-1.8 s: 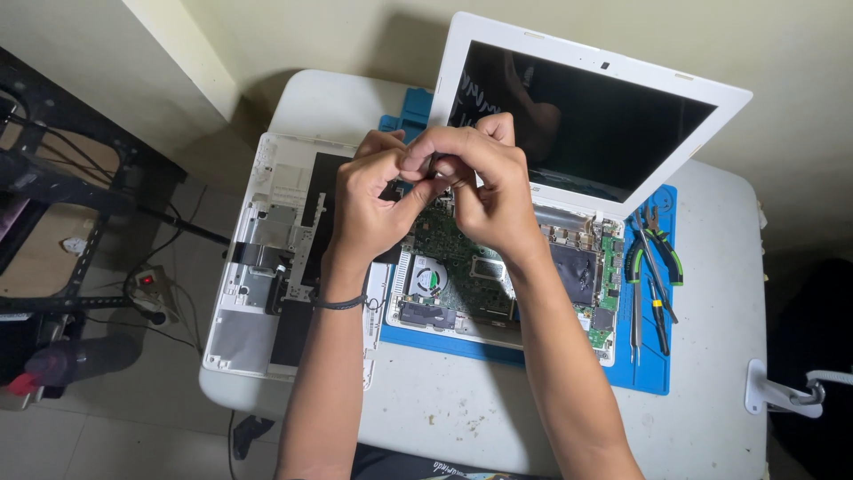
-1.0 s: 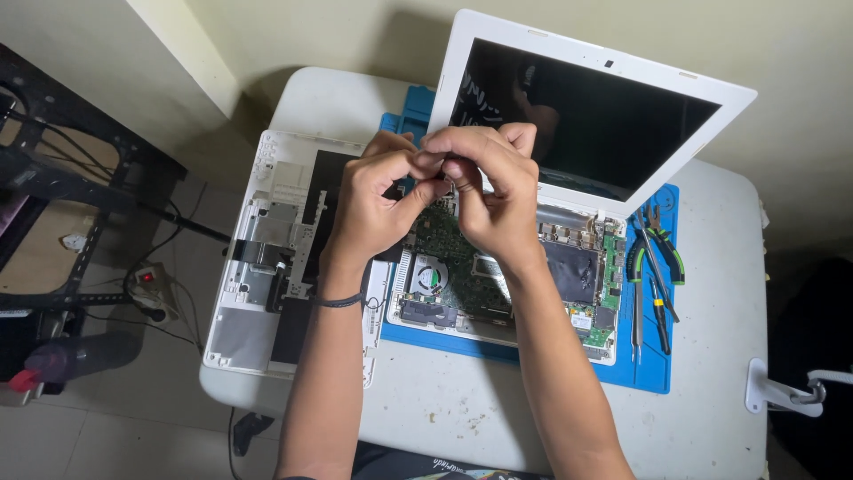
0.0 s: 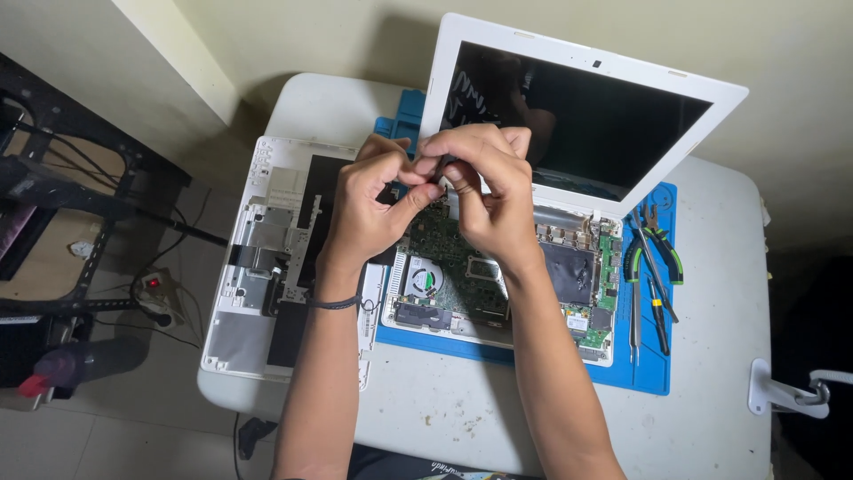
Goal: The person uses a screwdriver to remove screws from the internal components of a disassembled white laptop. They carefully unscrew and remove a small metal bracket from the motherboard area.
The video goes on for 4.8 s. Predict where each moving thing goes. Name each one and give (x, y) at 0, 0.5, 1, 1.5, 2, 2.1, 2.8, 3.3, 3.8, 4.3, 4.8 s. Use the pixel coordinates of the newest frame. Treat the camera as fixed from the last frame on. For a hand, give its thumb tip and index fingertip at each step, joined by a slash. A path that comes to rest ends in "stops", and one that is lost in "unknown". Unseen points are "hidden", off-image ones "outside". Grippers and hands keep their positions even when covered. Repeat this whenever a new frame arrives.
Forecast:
black screwdriver with blue cap: (440, 171) (434, 170) (446, 166) (436, 166) (433, 161) (438, 158) (462, 160) (613, 177) (607, 176) (582, 190) (571, 198)
left hand: (439, 186)/(419, 186) (435, 180)/(419, 189) (454, 183)/(426, 187) (441, 181)/(421, 185) (439, 185)/(434, 176) (428, 177)/(436, 183) (438, 176)/(435, 157) (480, 210)/(486, 204) (490, 196)/(492, 196) (508, 221)/(512, 218) (504, 220)/(511, 221)
right hand: (440, 157)/(422, 152) (429, 155)/(403, 140) (434, 166)/(440, 144) (418, 167)/(424, 136) (436, 157)/(431, 115) (446, 154)/(438, 110) (462, 149)/(462, 105) (709, 149)/(721, 132) (700, 145)/(707, 125) (648, 160)/(662, 126) (628, 170)/(641, 142)

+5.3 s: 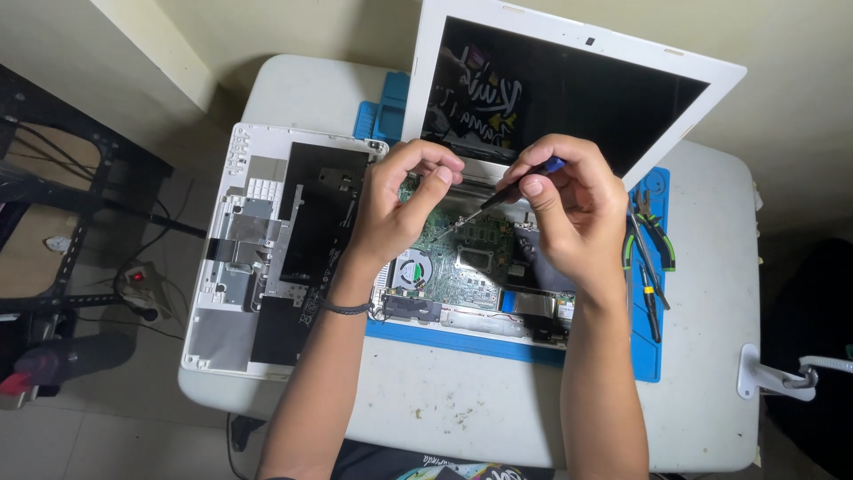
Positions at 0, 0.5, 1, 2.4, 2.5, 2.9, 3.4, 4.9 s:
black screwdriver with blue cap: (505, 195) (494, 204) (493, 206) (422, 190) (424, 186) (417, 197) (403, 201) (413, 188)
left hand: (453, 171)/(465, 171) (457, 174)/(465, 176) (456, 171)/(466, 175) (401, 195)/(436, 198) (400, 204)/(429, 205) (426, 217)/(428, 211) (425, 219)/(401, 215) (411, 211)/(418, 207)
right hand: (529, 172)/(532, 157) (513, 182)/(511, 175) (509, 186)/(505, 178) (411, 198)/(412, 159) (413, 194)/(413, 161) (404, 196)/(401, 182) (397, 197)/(379, 194) (404, 189)/(391, 164)

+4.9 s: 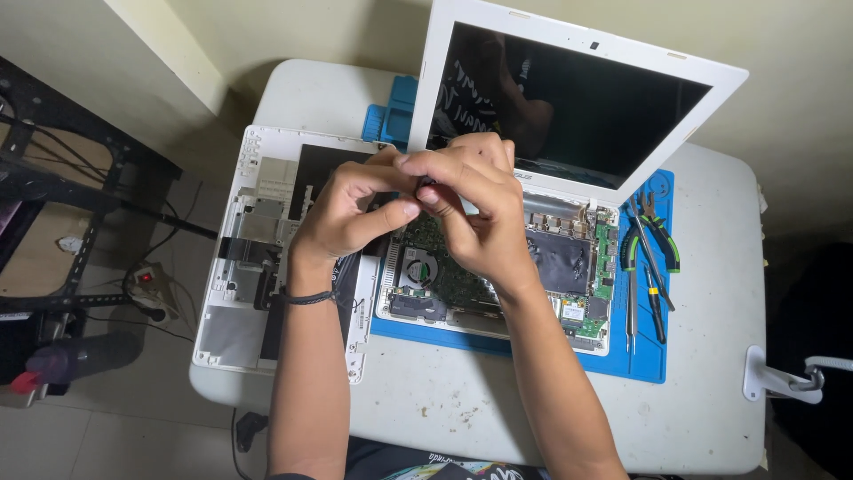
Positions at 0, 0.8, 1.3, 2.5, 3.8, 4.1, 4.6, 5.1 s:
black screwdriver with blue cap: (421, 185) (429, 183) (422, 181) (505, 169) (583, 172) (555, 177) (555, 179) (528, 194)
left hand: (419, 209)/(426, 205) (432, 209)/(421, 203) (428, 203)/(434, 198) (424, 181)/(439, 164) (468, 187)/(469, 181) (497, 208)/(502, 204) (496, 204)/(499, 195) (483, 194)/(487, 194)
right hand: (414, 186)/(401, 162) (417, 190)/(406, 154) (423, 187)/(407, 150) (537, 139)/(559, 91) (660, 141)/(678, 114) (613, 146)/(637, 114) (599, 155)/(622, 119) (547, 178)/(553, 157)

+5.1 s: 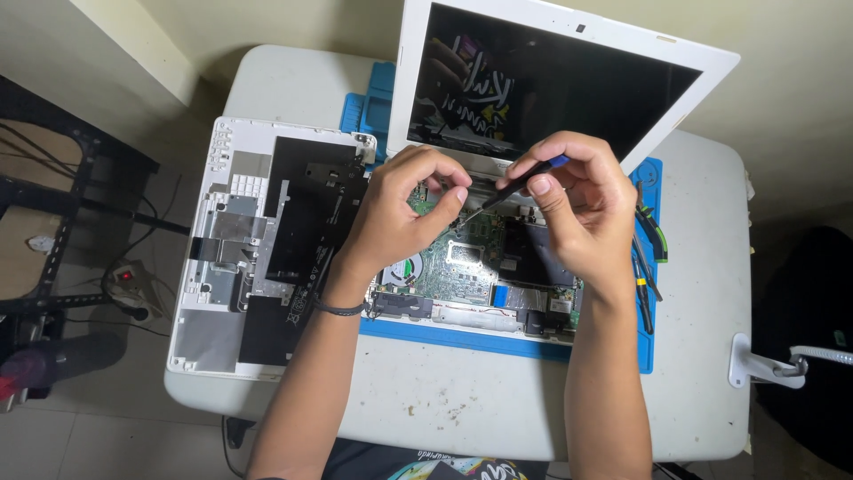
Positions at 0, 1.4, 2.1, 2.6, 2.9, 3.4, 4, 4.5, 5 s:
black screwdriver with blue cap: (510, 189) (453, 219) (462, 207) (467, 198) (466, 198) (476, 187) (477, 204) (583, 168) (598, 158)
left hand: (464, 189)/(468, 188) (465, 234)/(454, 232) (458, 223)/(464, 221) (468, 224)/(459, 210) (468, 222)/(467, 203) (464, 220)/(473, 200) (444, 191)/(452, 180) (466, 216)/(472, 208) (472, 198)/(471, 192)
right hand: (530, 172)/(536, 149) (450, 212)/(440, 213) (463, 205)/(444, 181) (464, 208)/(458, 161) (462, 205)/(456, 161) (469, 191)/(467, 148) (493, 181)/(495, 149) (646, 134)/(686, 110) (667, 129)/(703, 112)

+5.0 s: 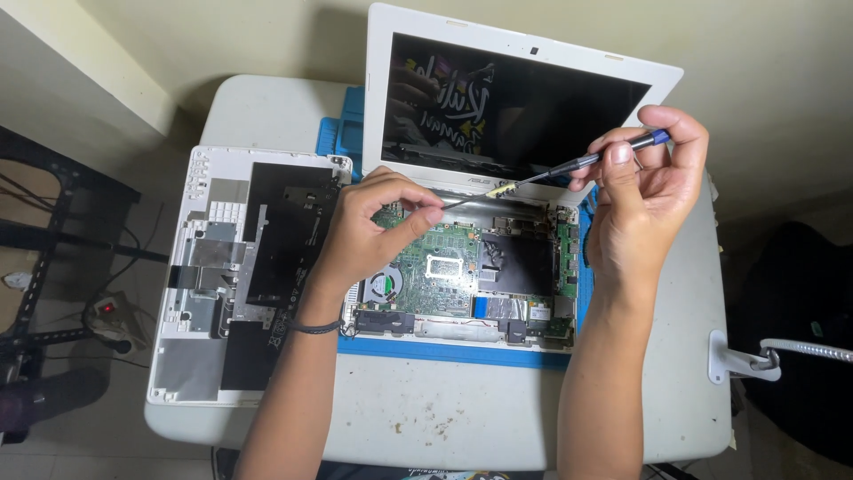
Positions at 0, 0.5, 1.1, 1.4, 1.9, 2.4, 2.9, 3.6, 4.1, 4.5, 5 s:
black screwdriver with blue cap: (557, 171) (535, 177) (544, 180) (576, 182) (568, 190) (505, 209) (470, 230) (447, 186) (507, 236) (472, 291) (469, 291)
left hand: (441, 213)/(441, 208) (464, 217)/(476, 201) (465, 219)/(466, 207) (453, 209)/(459, 205) (442, 203)/(452, 205) (449, 220)/(458, 209) (433, 210)/(445, 208) (438, 205)/(455, 204) (470, 244)/(494, 242) (453, 294)/(466, 302) (446, 299)/(458, 300)
right hand: (616, 142)/(648, 124) (571, 153)/(600, 131) (583, 153)/(611, 129) (620, 151)/(652, 131) (605, 159)/(634, 139) (523, 185)/(538, 160) (483, 220)/(482, 201) (468, 237)/(471, 224) (544, 226)/(520, 219) (491, 279)/(480, 280) (479, 282)/(469, 285)

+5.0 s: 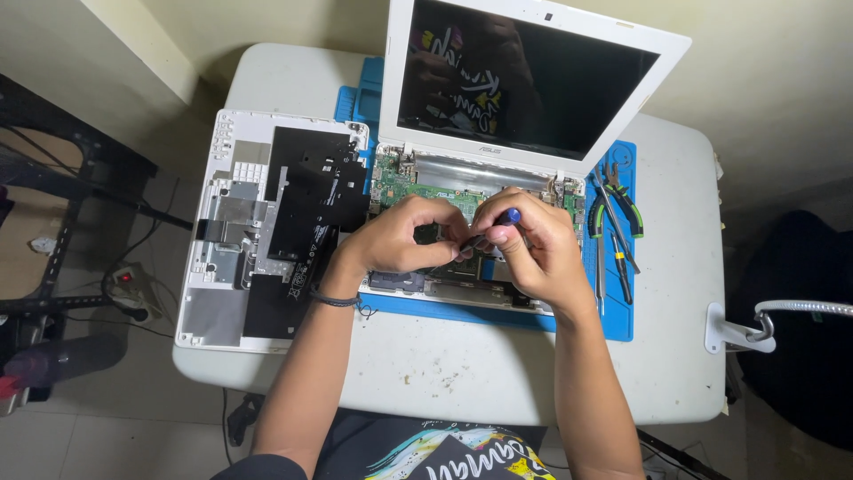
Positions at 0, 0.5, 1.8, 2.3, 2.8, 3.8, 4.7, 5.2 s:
black screwdriver with blue cap: (480, 240) (481, 239) (465, 231) (453, 227) (454, 234) (465, 218) (457, 232) (462, 235)
left hand: (457, 251)/(469, 253) (459, 247)/(467, 251) (463, 253)/(457, 258) (460, 257)/(447, 237) (460, 254)/(454, 241) (458, 250)/(460, 224) (464, 247)/(455, 234) (458, 246)/(457, 249)
right hand: (490, 223)/(481, 231) (490, 227)/(479, 234) (458, 242)/(447, 224) (455, 229)/(429, 214) (464, 228)/(436, 220) (453, 225)/(455, 208) (464, 225)/(459, 229) (474, 229)/(459, 239)

